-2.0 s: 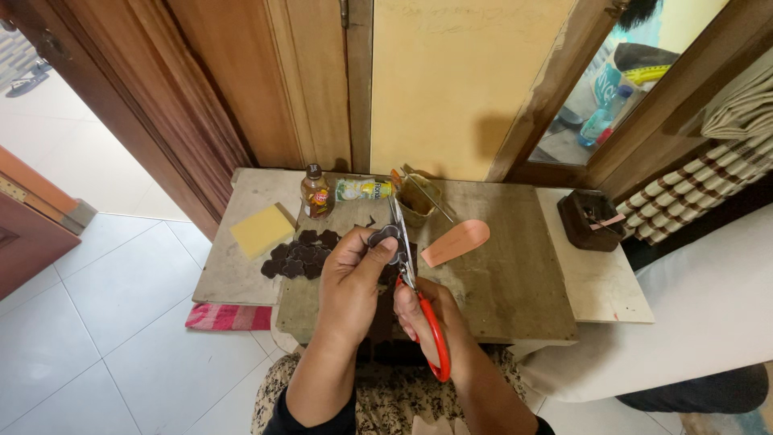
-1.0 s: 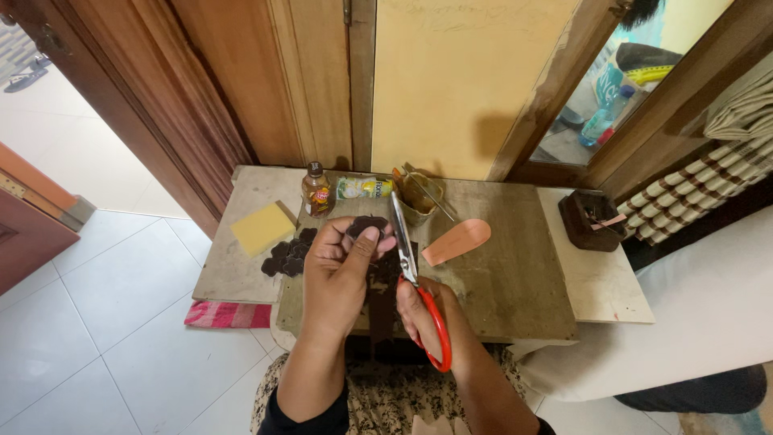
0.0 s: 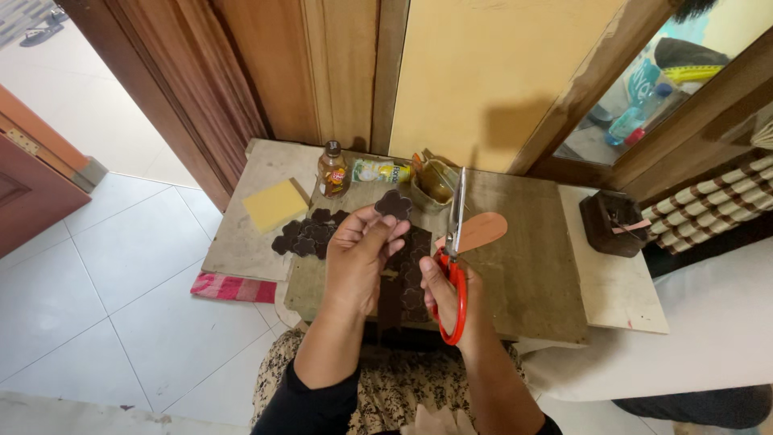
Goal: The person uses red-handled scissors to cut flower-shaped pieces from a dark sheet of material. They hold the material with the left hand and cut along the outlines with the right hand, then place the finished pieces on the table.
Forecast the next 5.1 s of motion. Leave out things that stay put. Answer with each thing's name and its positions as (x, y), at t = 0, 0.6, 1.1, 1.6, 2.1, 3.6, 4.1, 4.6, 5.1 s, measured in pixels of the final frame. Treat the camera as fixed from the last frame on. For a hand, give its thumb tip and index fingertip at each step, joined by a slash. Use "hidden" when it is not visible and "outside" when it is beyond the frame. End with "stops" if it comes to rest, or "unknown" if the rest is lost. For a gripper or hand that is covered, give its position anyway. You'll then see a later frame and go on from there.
red-handled scissors: (452, 256) (438, 261) (452, 259) (460, 258) (454, 261) (468, 215) (424, 258) (432, 260) (430, 265)
dark flower-shaped cutout: (393, 207) (403, 213) (333, 230) (326, 239) (326, 239) hidden hidden hidden hidden
dark sheet with flower outlines: hidden hidden hidden hidden hidden (389, 192) (327, 174) (378, 182) (377, 194)
left hand: (386, 220)/(389, 212) (391, 223)/(389, 217) (333, 226)/(328, 223) (385, 273)/(376, 264) (403, 299)/(383, 267) (408, 216)/(413, 215) (360, 187)/(359, 181) (408, 201)/(407, 195) (407, 215)/(404, 208)
right hand: (426, 260)/(425, 273) (416, 267)/(419, 277) (432, 269)/(437, 247) (436, 260)/(441, 283) (430, 263)/(434, 279) (432, 223)/(435, 223) (395, 275)/(403, 275) (408, 274)/(407, 269) (421, 274)/(409, 281)

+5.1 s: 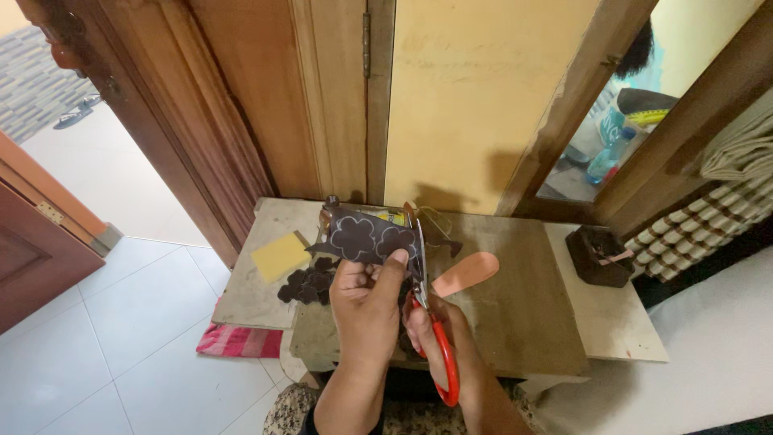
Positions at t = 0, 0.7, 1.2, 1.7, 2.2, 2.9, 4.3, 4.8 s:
dark sheet with flower outlines: (371, 238) (370, 243) (360, 241) (364, 242) (365, 241) (367, 241) (364, 253) (363, 240)
left hand: (399, 256)/(396, 249) (400, 261)/(393, 254) (387, 256)/(379, 245) (392, 258)/(383, 249) (396, 258)/(386, 247) (395, 263)/(389, 252) (387, 260)/(383, 248) (382, 253)/(381, 247)
right hand: (417, 311)/(407, 320) (422, 317)/(405, 324) (406, 316)/(409, 307) (411, 319)/(404, 319) (412, 315)/(407, 325) (419, 315)/(416, 329) (419, 316)/(410, 327) (420, 307)/(421, 336)

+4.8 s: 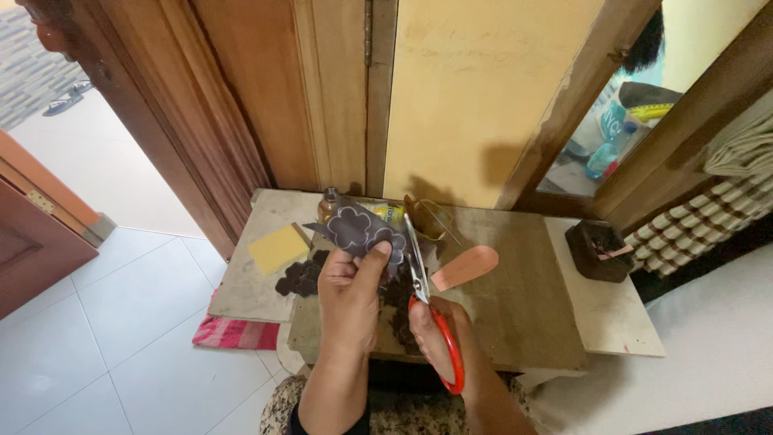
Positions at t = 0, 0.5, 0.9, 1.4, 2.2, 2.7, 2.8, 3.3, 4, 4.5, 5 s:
dark sheet with flower outlines: (364, 233) (368, 221) (380, 223) (383, 225) (386, 230) (389, 231) (388, 232) (390, 232) (386, 227) (389, 232) (395, 228)
left hand: (383, 246)/(382, 241) (388, 244)/(384, 235) (389, 251)/(387, 233) (388, 252)/(388, 229) (390, 257)/(387, 228) (395, 258)/(391, 264) (395, 259)/(390, 267) (404, 257)/(402, 259) (387, 249)/(391, 250) (386, 254)/(393, 257) (395, 250)/(401, 251)
right hand: (420, 301)/(420, 329) (431, 301)/(418, 320) (407, 311)/(399, 321) (410, 310)/(414, 330) (412, 316)/(414, 333) (418, 313)/(415, 325) (414, 314)/(413, 326) (419, 306)/(411, 323) (414, 308)/(411, 331) stops

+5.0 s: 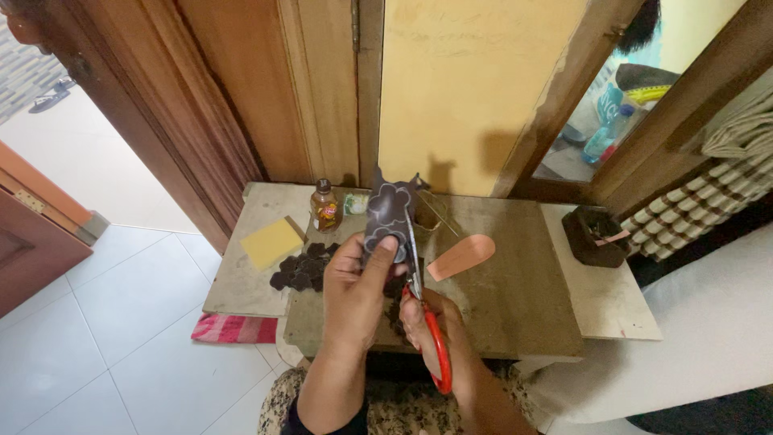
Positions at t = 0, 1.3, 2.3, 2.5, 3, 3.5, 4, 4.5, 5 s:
dark sheet with flower outlines: (389, 220) (398, 216) (403, 230) (403, 233) (406, 237) (407, 245) (422, 241) (422, 234) (417, 233)
left hand: (389, 242)/(395, 243) (382, 241)/(387, 242) (383, 244)/(389, 251) (380, 245)/(387, 248) (386, 247)/(390, 249) (386, 250)/(392, 247) (395, 256)/(402, 258) (395, 248)/(407, 252) (388, 247)/(401, 247)

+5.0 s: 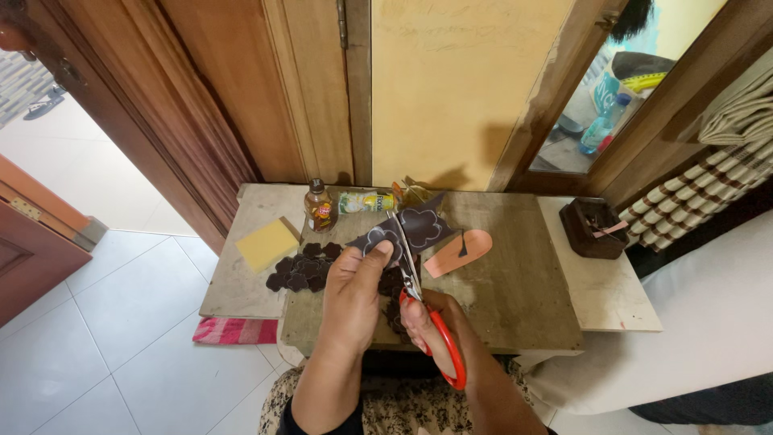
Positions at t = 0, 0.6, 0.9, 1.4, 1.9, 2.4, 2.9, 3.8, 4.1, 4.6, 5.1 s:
dark sheet with flower outlines: (412, 231) (418, 233) (418, 233) (426, 232) (431, 248) (425, 254) (422, 258) (418, 265) (416, 269) (415, 271) (426, 263)
left hand: (383, 246)/(396, 245) (391, 250)/(400, 251) (384, 246)/(391, 253) (406, 252)/(406, 248) (396, 248)/(398, 259) (387, 247)/(393, 247) (383, 243)/(389, 247) (380, 243)/(388, 246) (375, 248)/(382, 253) (378, 252)/(380, 261) (393, 255)/(392, 249)

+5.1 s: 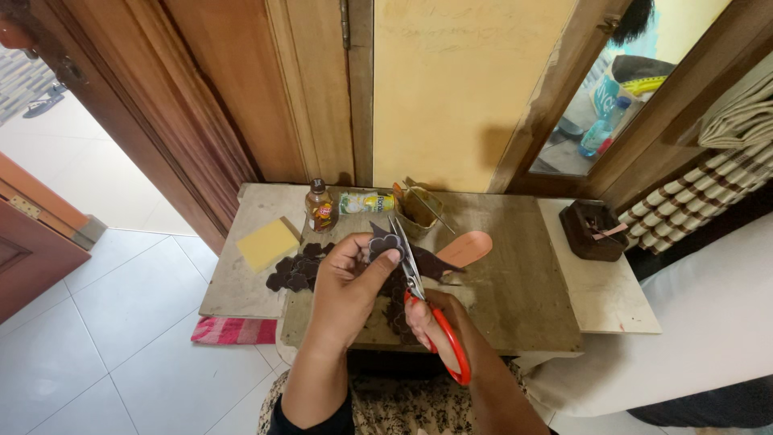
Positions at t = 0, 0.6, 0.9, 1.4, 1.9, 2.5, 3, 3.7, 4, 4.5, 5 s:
red-handled scissors: (419, 294) (420, 287) (419, 286) (473, 272) (431, 281) (486, 266) (474, 270) (436, 271) (416, 292) (407, 298) (407, 298)
dark sheet with flower outlines: (426, 263) (429, 253) (422, 254) hidden hidden hidden (434, 266) (407, 264) hidden hidden hidden
dark flower-shaped cutout: hidden hidden (384, 239) (402, 267) (381, 267) (392, 243) (360, 231) (362, 231) (367, 236) (377, 246) (378, 245)
left hand: (394, 255)/(393, 249) (402, 242)/(403, 243) (391, 242)/(393, 242) (406, 273)/(404, 269) (384, 271)/(385, 269) (397, 245)/(402, 235) (364, 235)/(361, 227) (367, 237)/(366, 233) (371, 245)/(375, 248) (381, 255)/(383, 263) (381, 256)/(384, 263)
right hand: (417, 302)/(416, 324) (417, 294)/(413, 321) (418, 295)/(415, 323) (426, 287)/(441, 295) (396, 292)/(410, 289) (443, 278)/(456, 278) (442, 272)/(448, 272) (412, 280)/(415, 283) (398, 304)/(394, 306) (391, 316)/(391, 319) (404, 307)/(396, 326)

